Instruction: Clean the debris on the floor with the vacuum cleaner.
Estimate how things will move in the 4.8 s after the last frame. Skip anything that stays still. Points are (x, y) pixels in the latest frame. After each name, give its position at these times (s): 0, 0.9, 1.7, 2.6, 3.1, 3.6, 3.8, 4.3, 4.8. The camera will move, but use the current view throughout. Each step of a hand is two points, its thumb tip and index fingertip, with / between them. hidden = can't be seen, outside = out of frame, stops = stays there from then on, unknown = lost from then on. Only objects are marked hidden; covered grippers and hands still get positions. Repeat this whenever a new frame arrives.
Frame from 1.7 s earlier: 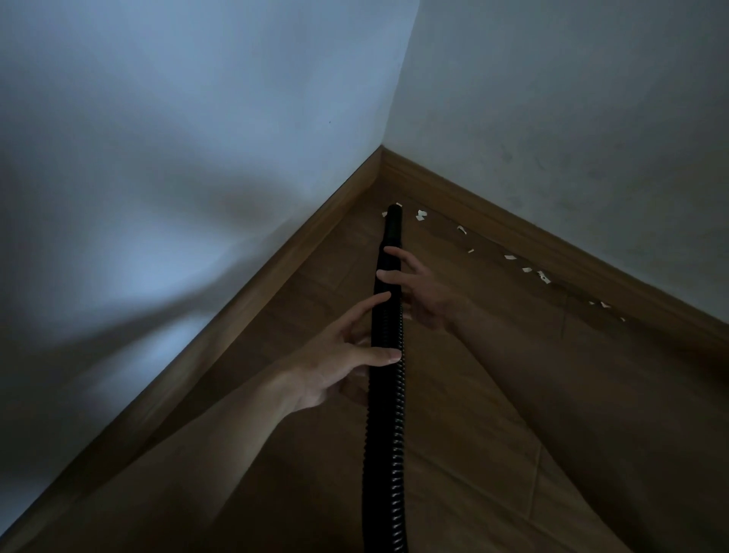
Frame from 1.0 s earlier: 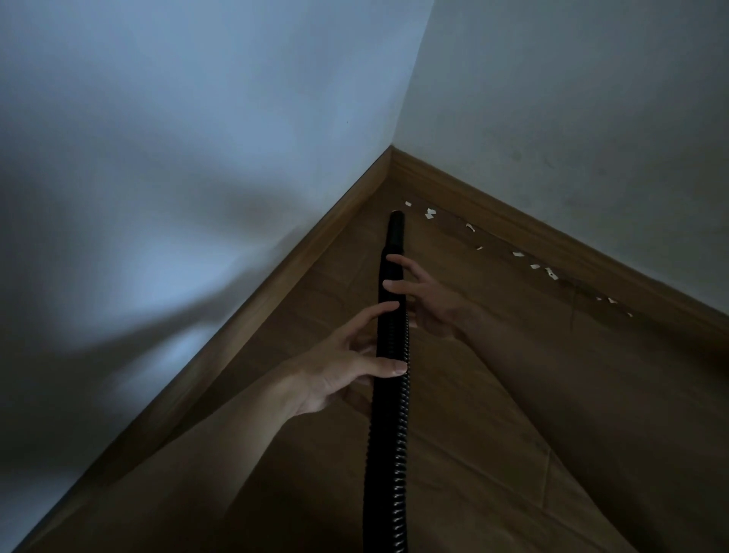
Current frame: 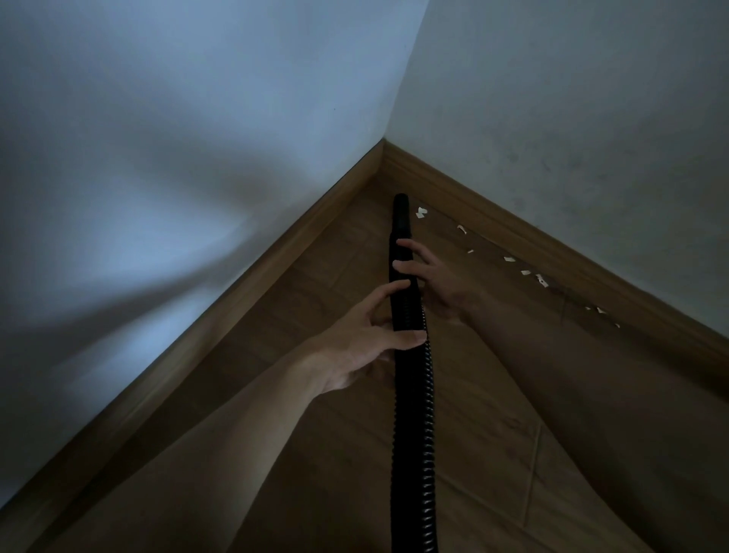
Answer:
black ribbed vacuum hose: (412, 376) (413, 395) (438, 408) (426, 439) (430, 431) (437, 416) (441, 413) (464, 415) (480, 434)
left hand: (424, 340)/(418, 285) (433, 353)/(430, 293) (465, 371)/(467, 311) (470, 412)/(481, 339) (467, 391)/(472, 329) (472, 384)/(474, 325) (476, 379)/(475, 321) (503, 384)/(501, 326) (525, 407)/(529, 349)
right hand: (391, 265)/(391, 244) (402, 271)/(404, 249) (438, 286)/(440, 263) (443, 306)/(448, 281) (440, 300)/(444, 276) (440, 300)/(443, 274) (440, 296)/(443, 270) (466, 300)/(468, 274) (498, 322)/(501, 296)

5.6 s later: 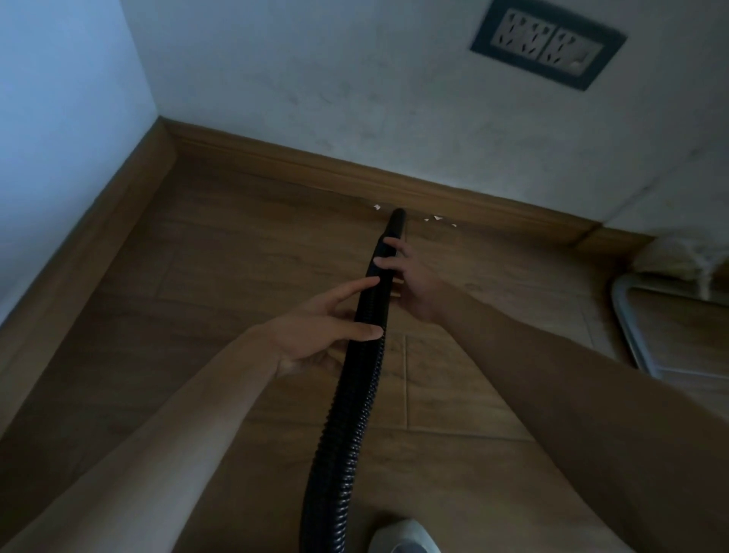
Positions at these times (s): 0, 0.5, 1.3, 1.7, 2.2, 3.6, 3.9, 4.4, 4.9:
black ribbed vacuum hose: (359, 382) (335, 378) (363, 383) (367, 386) (392, 382) (401, 381) (423, 387) (401, 379) (334, 377)
left hand: (379, 335)/(384, 281) (351, 330)/(356, 276) (383, 337)/(387, 284) (392, 346)/(397, 293) (419, 347)/(423, 299) (430, 330)/(431, 285) (457, 328)/(458, 283) (430, 321)/(432, 275) (349, 322)/(351, 272)
right hand: (370, 264)/(375, 242) (340, 257)/(345, 234) (373, 265)/(376, 241) (383, 274)/(388, 249) (410, 281)/(416, 256) (418, 269)/(422, 247) (443, 267)/(448, 248) (417, 257)/(420, 237) (337, 252)/(341, 229)

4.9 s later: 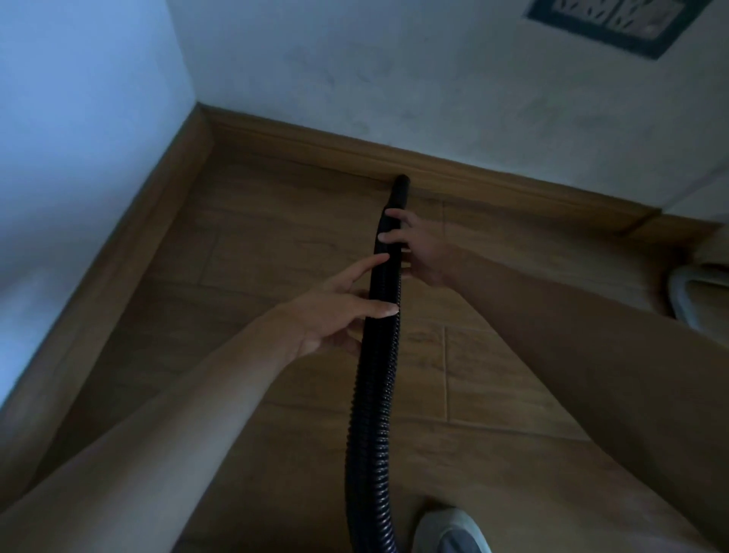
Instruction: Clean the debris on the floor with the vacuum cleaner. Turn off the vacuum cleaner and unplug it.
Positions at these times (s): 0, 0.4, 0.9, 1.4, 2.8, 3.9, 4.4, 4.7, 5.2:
black ribbed vacuum hose: (376, 367) (314, 377) (252, 432) outside hidden hidden hidden hidden hidden
left hand: (395, 313)/(395, 261) (320, 338)/(321, 272) (235, 389)/(232, 309) outside/(127, 393) unknown
right hand: (377, 240)/(381, 215) (299, 252)/(299, 226) (206, 285)/(207, 253) (125, 338)/(149, 264) unknown

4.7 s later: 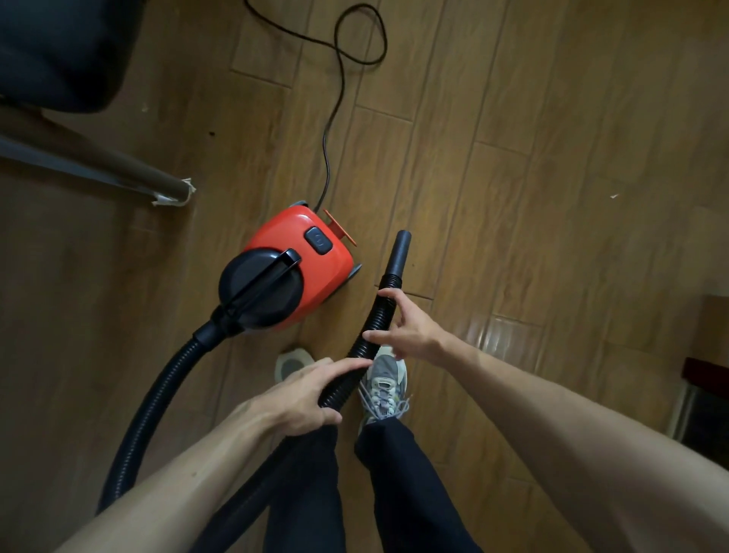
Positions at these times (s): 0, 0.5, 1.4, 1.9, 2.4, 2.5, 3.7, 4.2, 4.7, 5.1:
black ribbed vacuum hose: (293, 450) (276, 443) (278, 454) (337, 429) (331, 506) (333, 506) (331, 484) outside hidden hidden
left hand: (343, 415)/(372, 355) (323, 397)/(348, 344) (330, 417)/(359, 367) (346, 447)/(370, 395) (372, 472)/(394, 424) (369, 478)/(391, 429) (354, 449)/(346, 399) (296, 403)/(255, 329) unknown
right hand: (365, 335)/(377, 294) (309, 289)/(312, 235) (351, 339)/(361, 315) (365, 371)/(373, 342) (397, 404)/(401, 365) (396, 409)/(401, 371) (388, 396)/(396, 368) (362, 353)/(359, 285) unknown

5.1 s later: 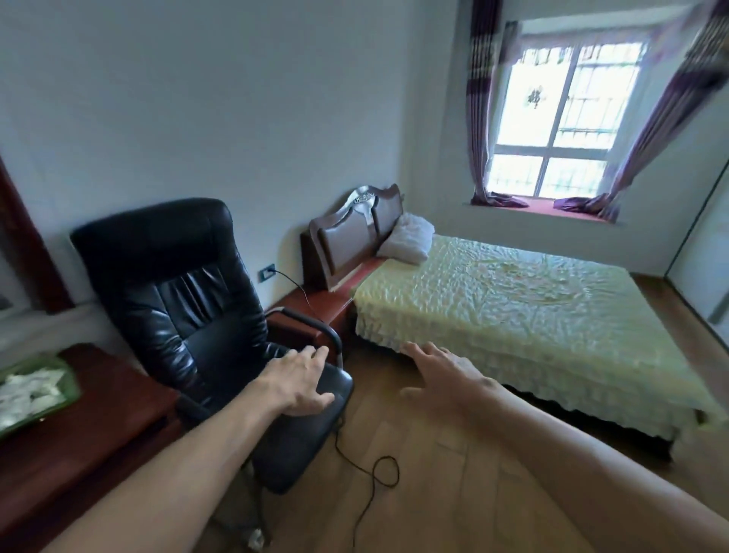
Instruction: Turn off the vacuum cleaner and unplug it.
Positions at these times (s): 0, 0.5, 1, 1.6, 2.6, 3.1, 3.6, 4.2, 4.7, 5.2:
left hand: (336, 392)/(326, 341) (459, 342)/(438, 295) (530, 324)/(506, 279) (484, 275)/(468, 245) (442, 222)/(428, 203) (415, 214)/(399, 198) (367, 206)/(350, 194) (327, 213)/(310, 204) (304, 228)/(287, 222) (287, 252)/(271, 250)
right hand: (400, 389)/(405, 336) (532, 335)/(526, 289) (605, 315)/(600, 272) (537, 266)/(535, 235) (476, 211)/(473, 194) (445, 200)/(434, 190) (394, 199)/(385, 186) (343, 204)/(332, 194) (312, 219)/(300, 213) (290, 240)/(280, 237)

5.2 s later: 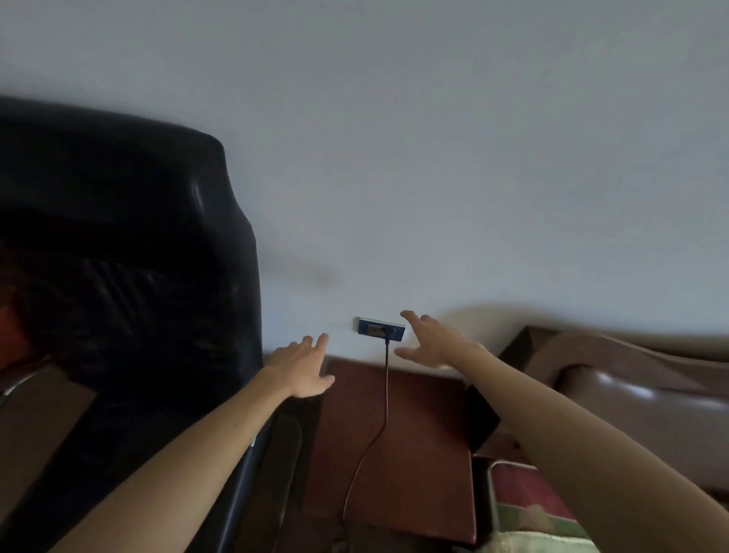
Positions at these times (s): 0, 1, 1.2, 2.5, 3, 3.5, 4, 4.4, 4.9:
black power cord with plug: (386, 382) (386, 382) (392, 401) (386, 436) (388, 429) (360, 398) (274, 428) outside outside
left hand: (335, 373)/(327, 332) (392, 413)/(389, 404) (391, 416)/(389, 414) (380, 456)/(387, 446) (376, 469)/(382, 458) (363, 465)/(369, 451) (298, 545)/(299, 521) outside unknown
right hand: (396, 349)/(404, 313) (382, 338)/(390, 340) (385, 338)/(391, 341) (376, 366)/(382, 373) (385, 371)/(389, 378) (354, 350)/(359, 354) (231, 403)/(235, 400) outside unknown

